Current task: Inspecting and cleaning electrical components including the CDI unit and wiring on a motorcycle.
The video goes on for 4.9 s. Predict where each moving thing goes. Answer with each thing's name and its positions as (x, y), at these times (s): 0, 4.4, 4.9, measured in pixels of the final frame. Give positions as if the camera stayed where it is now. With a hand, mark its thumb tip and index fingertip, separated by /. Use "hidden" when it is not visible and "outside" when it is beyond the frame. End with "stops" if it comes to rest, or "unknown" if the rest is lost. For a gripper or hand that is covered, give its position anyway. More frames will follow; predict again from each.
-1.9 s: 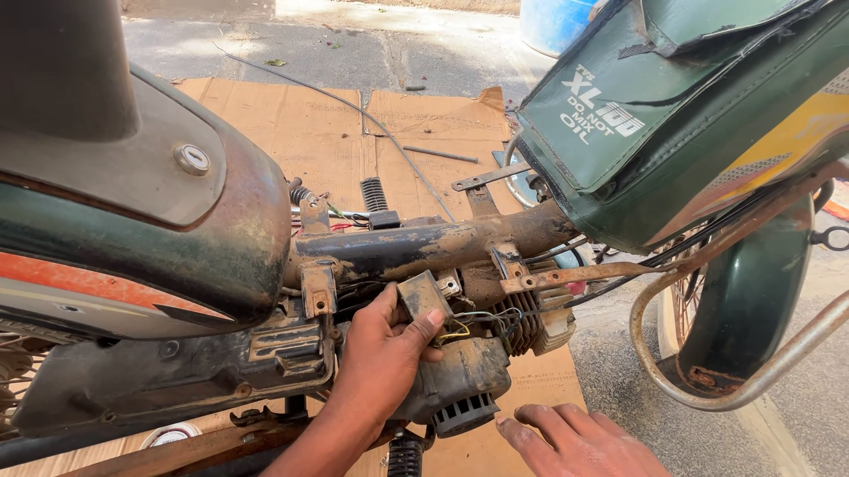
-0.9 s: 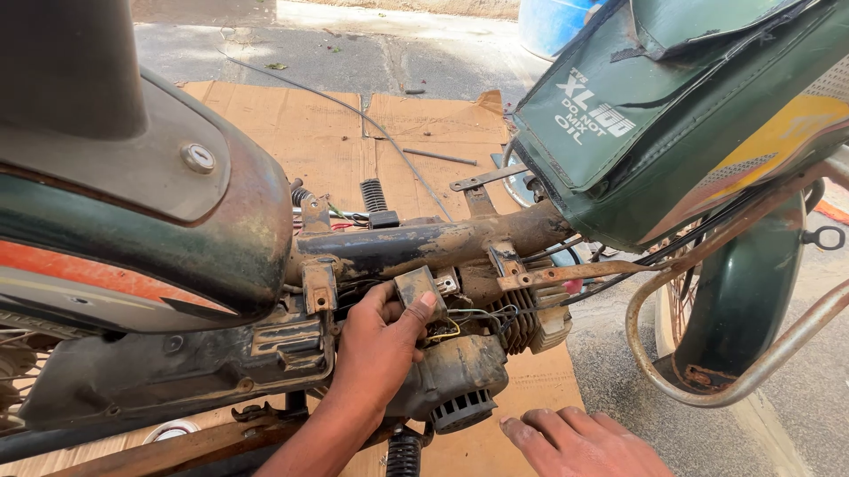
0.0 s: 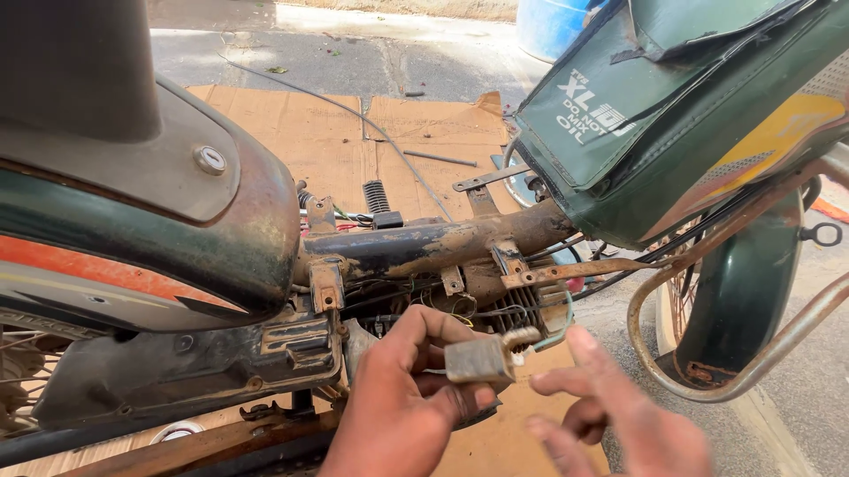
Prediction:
small grey CDI box with metal tab and green wire: (478, 360) outside outside
right hand: (541, 421)/(580, 338) outside outside

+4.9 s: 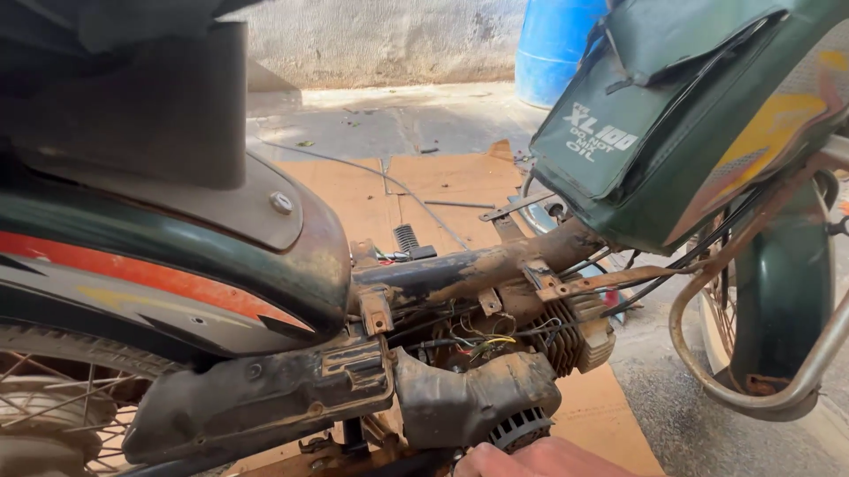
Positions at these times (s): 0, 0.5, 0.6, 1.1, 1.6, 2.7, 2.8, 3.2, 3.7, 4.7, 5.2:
small grey CDI box with metal tab and green wire: (507, 453) (432, 444) (444, 451) (415, 463) (373, 426) outside outside outside outside (387, 424) (432, 430)
yellow cloth: hidden outside outside (487, 443) outside (449, 454) (452, 458) outside (477, 472) outside outside
right hand: outside/(478, 476) outside outside (518, 472)/(504, 428) outside/(492, 451) (501, 439)/(487, 418) (496, 444)/(489, 432) (507, 440)/(528, 438) outside/(557, 450) (490, 459)/(506, 418) outside/(446, 458)

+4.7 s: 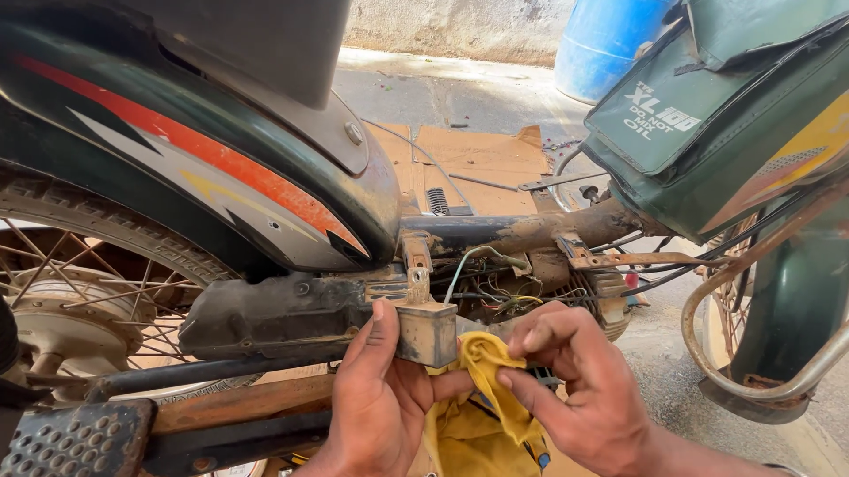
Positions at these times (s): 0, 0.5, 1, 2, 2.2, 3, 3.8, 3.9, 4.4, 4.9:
small grey CDI box with metal tab and green wire: (424, 333) (460, 347) (441, 357) (459, 397) (464, 406) (459, 395) (458, 401) (460, 401) (448, 380) (450, 390)
yellow cloth: (484, 417) (485, 422) (514, 379) (490, 391) (481, 377) (491, 384) (497, 410) (499, 412) stops
left hand: (376, 302)/(434, 305) (412, 311)/(455, 309) (454, 352)/(438, 346) (468, 424)/(452, 368) (460, 412)/(466, 382) (446, 410)/(455, 384) (451, 423)/(444, 388) (457, 426)/(446, 384) (476, 412)/(447, 367) (476, 424)/(451, 387)
right hand: (509, 379)/(529, 344) (488, 454)/(461, 386) (555, 348)/(527, 328) (487, 396)/(471, 377) (494, 406)/(474, 382) (483, 398)/(470, 374) (486, 395)/(467, 375) (487, 398)/(470, 376) (508, 382)/(505, 368) (498, 398)/(492, 378)

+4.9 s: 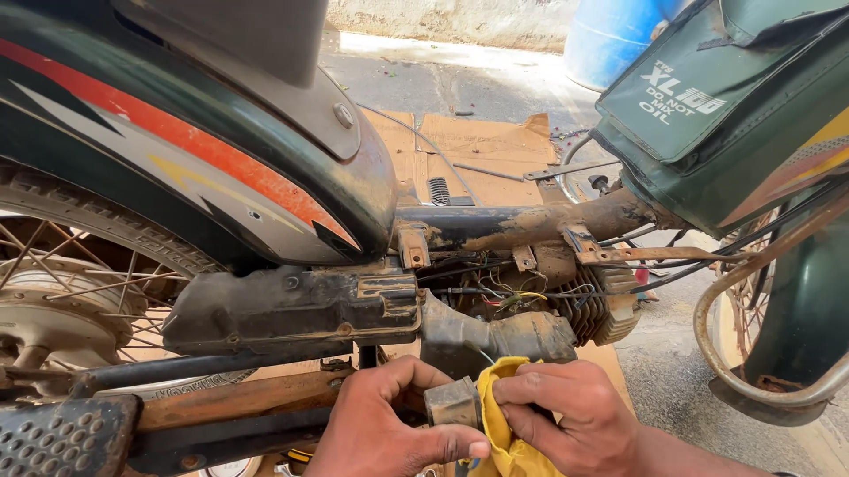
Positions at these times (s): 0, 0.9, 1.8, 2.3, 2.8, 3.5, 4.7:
small grey CDI box with metal tab and green wire: (452, 404) (461, 394) (458, 424) (421, 408) (438, 402) (446, 419) (459, 429)
yellow cloth: (509, 435) (503, 437) (499, 421) (488, 426) (487, 426) (488, 422) (480, 398)
left hand: (480, 444)/(454, 400) (464, 424)/(443, 387) (458, 430)/(440, 403) (422, 418)/(405, 388) (438, 426)/(419, 390) (426, 447)/(416, 412) (435, 462)/(428, 442)
right hand: (504, 415)/(498, 394) (499, 400)/(500, 395) (495, 425)/(497, 405) (498, 411)/(500, 392) (490, 410)/(482, 407) (493, 415)/(486, 419) (487, 420)/(475, 408)

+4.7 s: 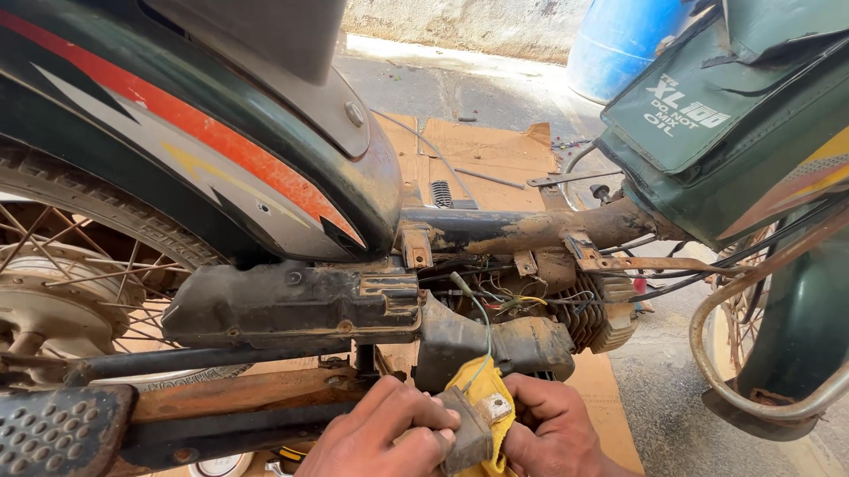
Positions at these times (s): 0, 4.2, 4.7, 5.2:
small grey CDI box with metal tab and green wire: (466, 431) hidden hidden outside
yellow cloth: (484, 401) hidden hidden outside

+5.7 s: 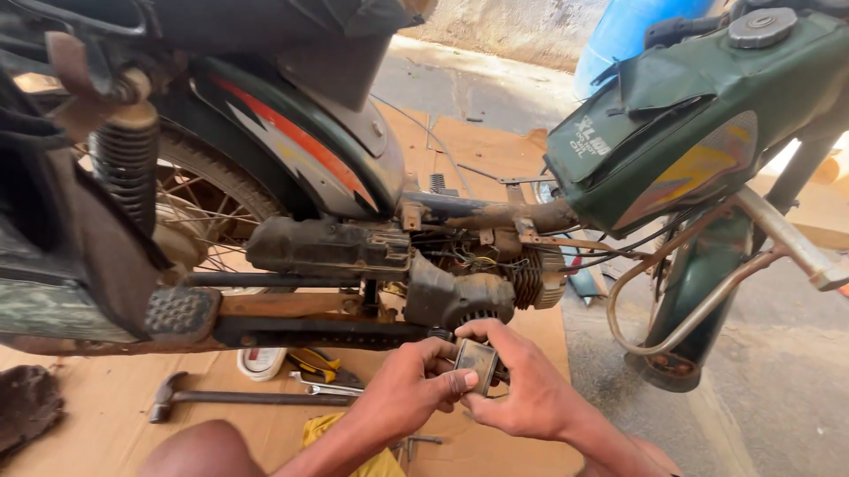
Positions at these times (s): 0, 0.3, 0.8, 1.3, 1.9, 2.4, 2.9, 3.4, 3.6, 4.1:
small grey CDI box with metal tab and green wire: (475, 366) (453, 344) (431, 303) (443, 288) (479, 309) (491, 301) (468, 264) (466, 255) (464, 245) (469, 258)
left hand: (472, 378)/(465, 369) (449, 346)/(449, 348) (430, 304)/(431, 314) (437, 288)/(445, 302) (475, 315)/(477, 309) (491, 304)/(481, 299) (465, 262)/(458, 258) (463, 249)/(460, 256) (459, 237)/(464, 249) (463, 253)/(469, 267)
right hand: (468, 398)/(462, 337) (470, 396)/(478, 316) (515, 429)/(509, 356) (509, 362)/(505, 338) (538, 294)/(515, 299) (525, 306)/(516, 314) (523, 270)/(520, 269) (504, 253)/(509, 252) (502, 252)/(505, 253) (509, 250)/(506, 259)

